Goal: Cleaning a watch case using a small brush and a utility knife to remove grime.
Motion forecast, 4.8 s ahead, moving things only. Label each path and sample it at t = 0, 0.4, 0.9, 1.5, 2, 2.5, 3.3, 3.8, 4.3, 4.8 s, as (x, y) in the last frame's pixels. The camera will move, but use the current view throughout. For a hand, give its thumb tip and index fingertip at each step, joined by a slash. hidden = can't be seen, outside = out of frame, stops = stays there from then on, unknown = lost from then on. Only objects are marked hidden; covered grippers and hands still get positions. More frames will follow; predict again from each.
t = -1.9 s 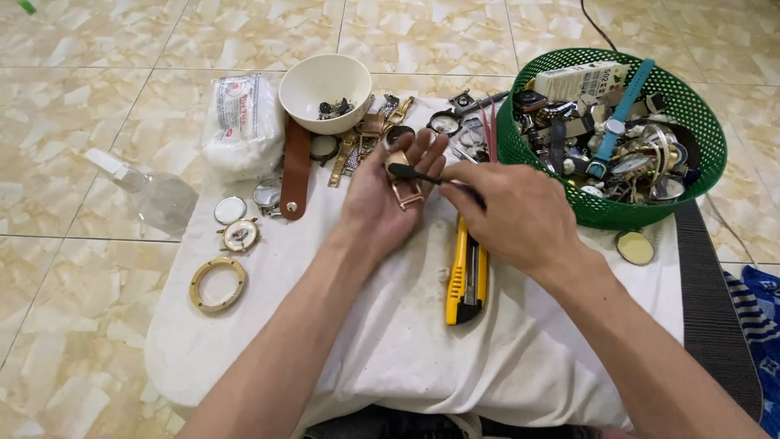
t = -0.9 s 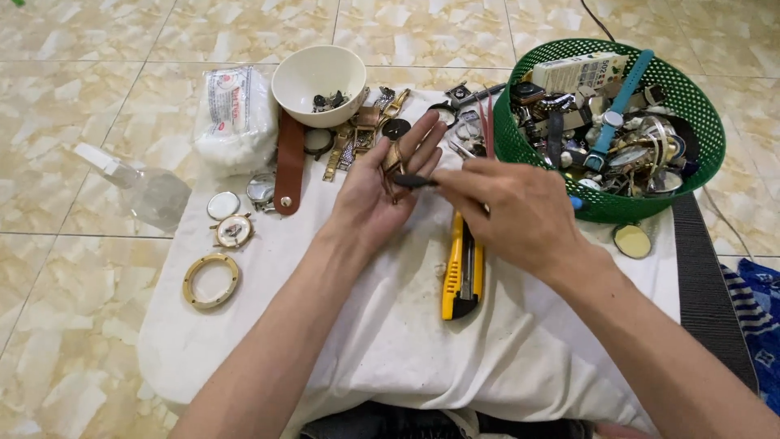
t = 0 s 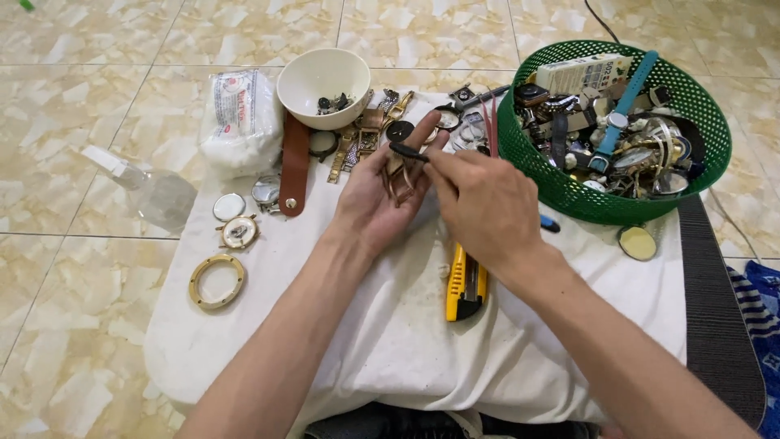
blue and black toothbrush: (456, 178) (469, 179) (466, 177) (460, 175) (463, 171) (479, 150) (439, 214) (473, 172) (490, 167) (493, 173)
yellow utility knife: (468, 263) (468, 263) (468, 263) (468, 263) (468, 263) (468, 263) (468, 263) (462, 249) (430, 237) (332, 224)
rectangular rose-gold watch case with its square insert: (397, 177) (406, 178) (404, 184) (402, 183) (396, 181) (403, 172) (326, 171) hidden hidden hidden
left hand: (387, 141)/(421, 123) (356, 127)/(426, 128) (386, 135)/(403, 142) (385, 125)/(408, 149) (366, 123)/(399, 147) (368, 112)/(433, 124) (348, 151)/(351, 145) (487, 260)/(441, 215) (425, 186)/(405, 184) (363, 212)/(341, 215)
right hand: (430, 167)/(423, 159) (438, 171)/(430, 162) (434, 178)/(430, 173) (427, 179)/(420, 178) (436, 177)/(428, 173) (451, 141)/(447, 141) (445, 223)/(424, 211) (485, 185)/(474, 163) (487, 172)/(473, 149) (488, 191)/(499, 174)

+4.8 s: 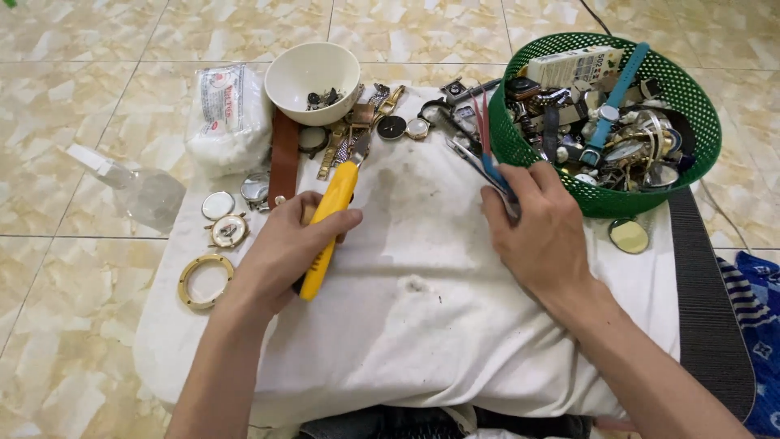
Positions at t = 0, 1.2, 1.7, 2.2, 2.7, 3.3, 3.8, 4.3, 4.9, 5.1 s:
blue and black toothbrush: (491, 171) (468, 238) (535, 196) (483, 236) (546, 214) (490, 221) (491, 175) (395, 209) (483, 169) (450, 204)
yellow utility knife: (330, 222) (314, 248) (314, 246) (349, 193) (304, 195) (284, 215) stops
rectangular rose-gold watch case with its square insert: hidden (290, 234) (291, 229) hidden hidden (241, 223) stops
left hand: (362, 211)/(339, 214) (333, 235)/(327, 243) (333, 230)/(332, 241) (361, 204)/(338, 176) (316, 198)/(295, 200) (375, 224)/(375, 200) (424, 283)/(332, 205) (431, 288)/(321, 216) (424, 289)/(341, 212) (434, 272)/(352, 209)
right hand: (485, 189)/(497, 172) (484, 246)/(469, 239) (546, 203)/(547, 195) (497, 242)/(487, 230) (564, 225)/(562, 209) (519, 240)/(494, 220) (510, 194)/(500, 179) (422, 217)/(394, 200) (490, 185)/(489, 177) (482, 227)/(450, 196)

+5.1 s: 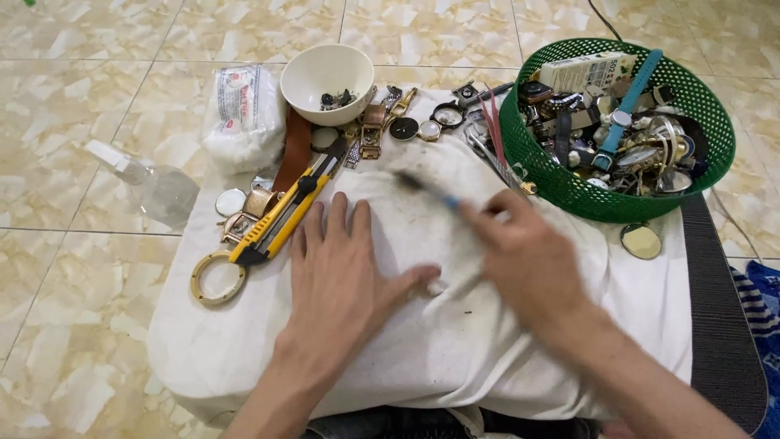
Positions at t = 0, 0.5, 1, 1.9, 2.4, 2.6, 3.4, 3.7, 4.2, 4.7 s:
blue and black toothbrush: (455, 205) (496, 176) (465, 184) (484, 184) (485, 184) (486, 184) (484, 187) (485, 186) (485, 187) (491, 181)
round black watch dial: (403, 128) (403, 128) (403, 128) hidden hidden hidden hidden hidden (436, 108) (408, 111)
small round gold-rimmed watch case: (429, 129) (429, 129) (429, 129) (432, 123) (425, 130) (424, 132) (433, 113) stops
round black watch case ring: (447, 116) (447, 116) (447, 116) (447, 116) (438, 103) stops
left hand: (437, 273)/(357, 208) (442, 269)/(389, 191) (438, 263)/(392, 190) (431, 129)/(432, 112) (427, 142)/(416, 121) (427, 146)/(419, 124) (413, 116)/(410, 103) (423, 99)/(417, 98) (412, 106)/(426, 91) (394, 146)/(410, 123)
right hand: (487, 229)/(455, 197) (519, 200)/(503, 176) (489, 207)/(471, 183) (509, 201)/(487, 186) (510, 203)/(491, 188) (508, 203)/(491, 188) (506, 204)/(489, 189) (506, 204)/(490, 187) (505, 203)/(489, 189) (514, 200)/(496, 182)

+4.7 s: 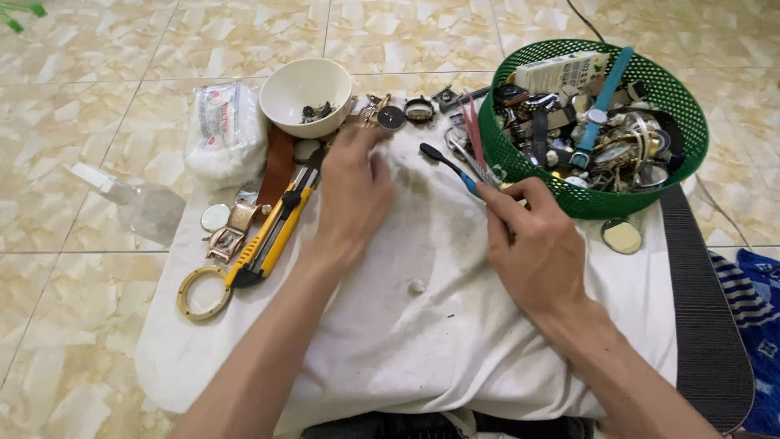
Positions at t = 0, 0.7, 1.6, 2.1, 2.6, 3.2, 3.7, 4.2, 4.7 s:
blue and black toothbrush: (472, 187) (448, 167) (456, 204) (442, 202) (451, 176) (468, 199) (506, 196) (465, 264) (537, 212)
left hand: (376, 155)/(390, 132) (448, 312)/(425, 244) (406, 238)/(384, 182) (409, 273)/(367, 195) (407, 276)/(360, 201) (412, 275)/(364, 202) (411, 274)/(364, 201) (410, 272)/(364, 198) (421, 293)/(366, 198)
right hand: (495, 205)/(477, 188) (468, 181)/(448, 167) (485, 227)/(458, 204) (463, 218)/(451, 202) (472, 198)/(455, 168) (496, 229)/(469, 197) (531, 218)/(521, 203) (505, 291)/(473, 269) (568, 244)/(551, 217)

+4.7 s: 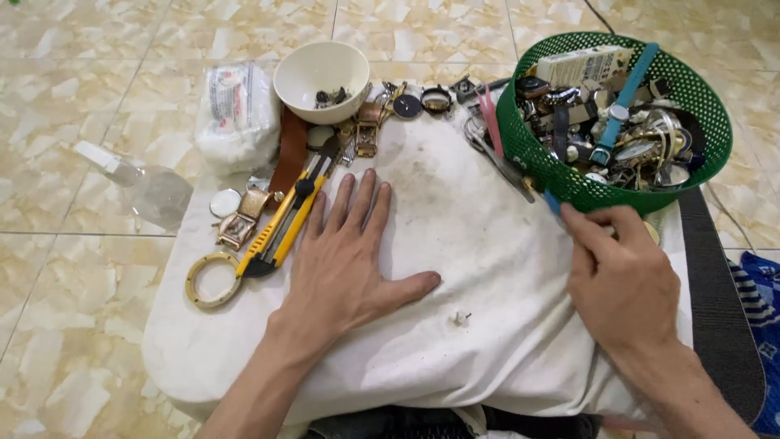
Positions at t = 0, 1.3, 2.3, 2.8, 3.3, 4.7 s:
blue and black toothbrush: (553, 204) (478, 174) (459, 210) (465, 238) (489, 303) (571, 216)
left hand: (435, 282)/(380, 185) (373, 223)/(366, 222) (321, 133)/(391, 147) (380, 188)/(396, 176) (390, 193)/(397, 179) (443, 289)/(421, 192)
right hand: (584, 236)/(567, 209) (500, 196)/(485, 188) (491, 209)/(476, 205) (494, 226)/(490, 234) (517, 271)/(511, 284) (592, 230)/(589, 215)

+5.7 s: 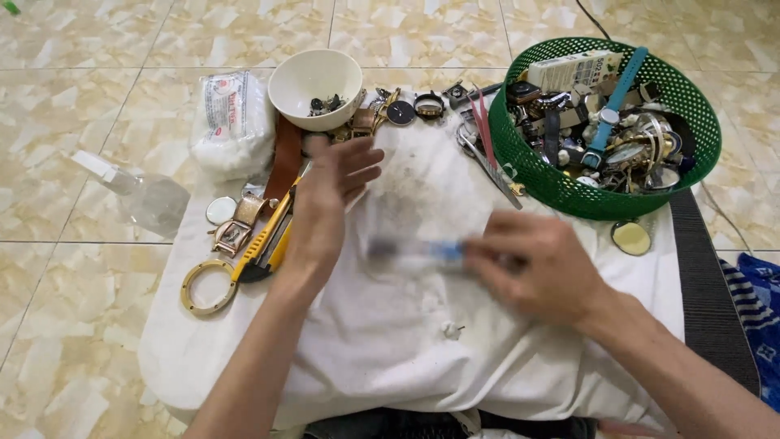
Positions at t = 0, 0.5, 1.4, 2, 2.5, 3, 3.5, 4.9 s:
blue and black toothbrush: (450, 250) (455, 186) (429, 209) (478, 185) (493, 190) (439, 265) (423, 244) (414, 283)
left hand: (317, 139)/(373, 138) (276, 156)/(339, 146) (280, 154)/(334, 137) (281, 154)/(348, 147) (334, 166)/(374, 161) (338, 161)/(365, 154) (313, 159)/(346, 155) (293, 164)/(351, 159)
right hand: (469, 255)/(462, 251) (472, 193)/(462, 187) (447, 225)/(446, 220) (485, 205)/(483, 201) (507, 209)/(500, 192) (460, 277)/(447, 267) (441, 254)/(431, 246) (437, 290)/(425, 286)

